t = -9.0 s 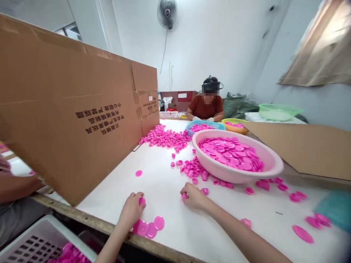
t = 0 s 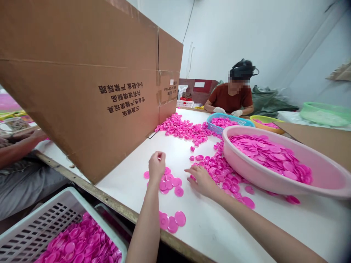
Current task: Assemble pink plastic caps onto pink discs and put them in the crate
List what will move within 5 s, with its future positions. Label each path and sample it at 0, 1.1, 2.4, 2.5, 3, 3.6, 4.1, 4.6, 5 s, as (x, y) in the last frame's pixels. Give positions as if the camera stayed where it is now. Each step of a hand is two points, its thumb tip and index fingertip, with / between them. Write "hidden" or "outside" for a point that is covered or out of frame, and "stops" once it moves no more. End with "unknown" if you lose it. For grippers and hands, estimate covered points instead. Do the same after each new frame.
pink plastic cap: (160, 157) (198, 198) hidden hidden hidden hidden hidden hidden hidden
pink plastic disc: hidden hidden hidden hidden (178, 182) (225, 206) (220, 197) (208, 200) (208, 204)
pink plastic cap: hidden hidden hidden hidden hidden (209, 187) (210, 196) hidden hidden
left hand: (163, 154)/(164, 156) (203, 193)/(202, 195) (202, 187)/(203, 181) (204, 188)/(205, 182) unknown
right hand: (189, 177)/(184, 171) (210, 194)/(206, 192) (203, 199)/(201, 195) (202, 199)/(203, 198) (180, 183)/(176, 180) (227, 202)/(223, 197) (220, 193)/(219, 189) (207, 195)/(211, 196) (206, 198)/(208, 196)

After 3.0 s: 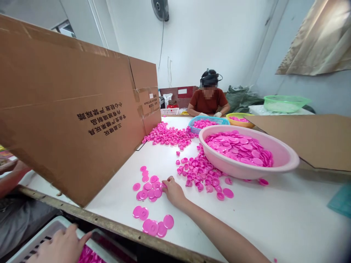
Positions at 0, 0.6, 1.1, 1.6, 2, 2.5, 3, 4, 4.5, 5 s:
pink plastic disc: (163, 186) (206, 199) (200, 192) (192, 197) (192, 201) hidden hidden hidden hidden hidden
pink plastic cap: hidden (191, 186) (193, 193) hidden hidden hidden hidden hidden hidden hidden
pink plastic disc: hidden (165, 186) (165, 186) (165, 186) (165, 186) (165, 186) (166, 185) (200, 188) (190, 195) (192, 196)
right hand: (165, 187)/(163, 185) (206, 195)/(204, 192) (200, 189)/(200, 186) (190, 193)/(194, 193) (189, 196)/(192, 194) (189, 198)/(187, 196) (176, 196)/(164, 185) (199, 183)/(199, 182) (189, 191)/(192, 191) (190, 194)/(192, 192)

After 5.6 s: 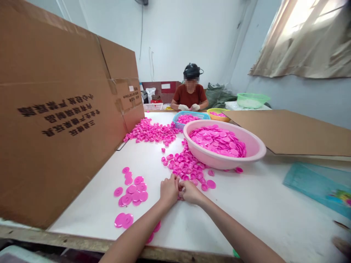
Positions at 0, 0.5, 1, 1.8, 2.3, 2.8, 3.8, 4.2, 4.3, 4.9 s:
pink plastic disc: hidden (142, 198) (190, 196) (181, 189) (178, 193) (182, 196) hidden hidden hidden hidden
pink plastic disc: hidden hidden hidden hidden hidden hidden (139, 189) (182, 196) (186, 193) (178, 189)
left hand: (178, 179)/(177, 180) (85, 235)/(83, 222) (178, 174)/(174, 171) (184, 195)/(181, 185) (178, 177)/(175, 181) (177, 176)/(177, 175) (110, 219)/(105, 214) (174, 174)/(176, 166) (177, 171)/(179, 166) (182, 194)/(177, 180)
right hand: (178, 197)/(178, 194) (149, 209)/(142, 201) (189, 200)/(186, 187) (180, 187)/(181, 187) (177, 189)/(180, 189) (181, 194)/(182, 192) (145, 198)/(137, 192) (181, 197)/(177, 196) (187, 194)/(182, 191) (178, 185)/(178, 186)

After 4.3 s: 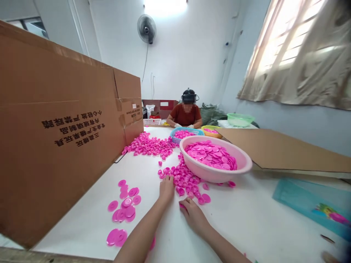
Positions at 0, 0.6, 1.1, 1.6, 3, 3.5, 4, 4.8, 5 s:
pink plastic disc: (183, 206) (174, 202) (173, 209) (175, 210) hidden hidden hidden hidden hidden
pink plastic disc: hidden hidden hidden hidden (170, 199) (168, 199) (170, 201) (186, 215) (189, 210)
left hand: (174, 184)/(176, 179) (179, 207)/(174, 193) (171, 190)/(170, 186) (172, 189)/(173, 187) outside unknown
right hand: (184, 207)/(179, 204) (174, 199)/(175, 199) (173, 202)/(175, 205) (174, 205)/(176, 206) (173, 203)/(169, 197) (171, 205)/(168, 198) (171, 206)/(170, 199) (187, 212)/(187, 217) (192, 207)/(192, 213)

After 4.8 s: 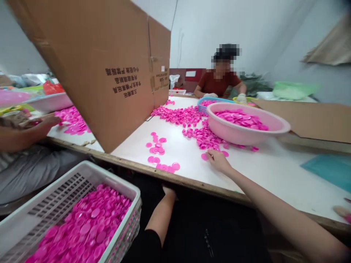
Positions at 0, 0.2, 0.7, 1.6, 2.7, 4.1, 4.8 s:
pink plastic disc: (205, 156) (209, 154) (212, 150) (199, 150) (194, 153) hidden hidden
pink plastic disc: hidden hidden hidden hidden hidden (204, 154) (198, 148)
pink plastic cap: hidden hidden hidden hidden hidden (204, 144) (193, 149)
left hand: (183, 196)/(177, 186) (183, 196)/(182, 186) (191, 166)/(191, 172) (199, 153)/(199, 147) (193, 143)/(192, 145) (202, 145)/(207, 141) (191, 149)/(194, 149)
right hand: (207, 154)/(206, 158) (212, 152)/(210, 156) (215, 148)/(212, 150) (200, 147)/(200, 147) (192, 150)/(195, 152) (203, 155)/(201, 151) (199, 144)/(199, 145)

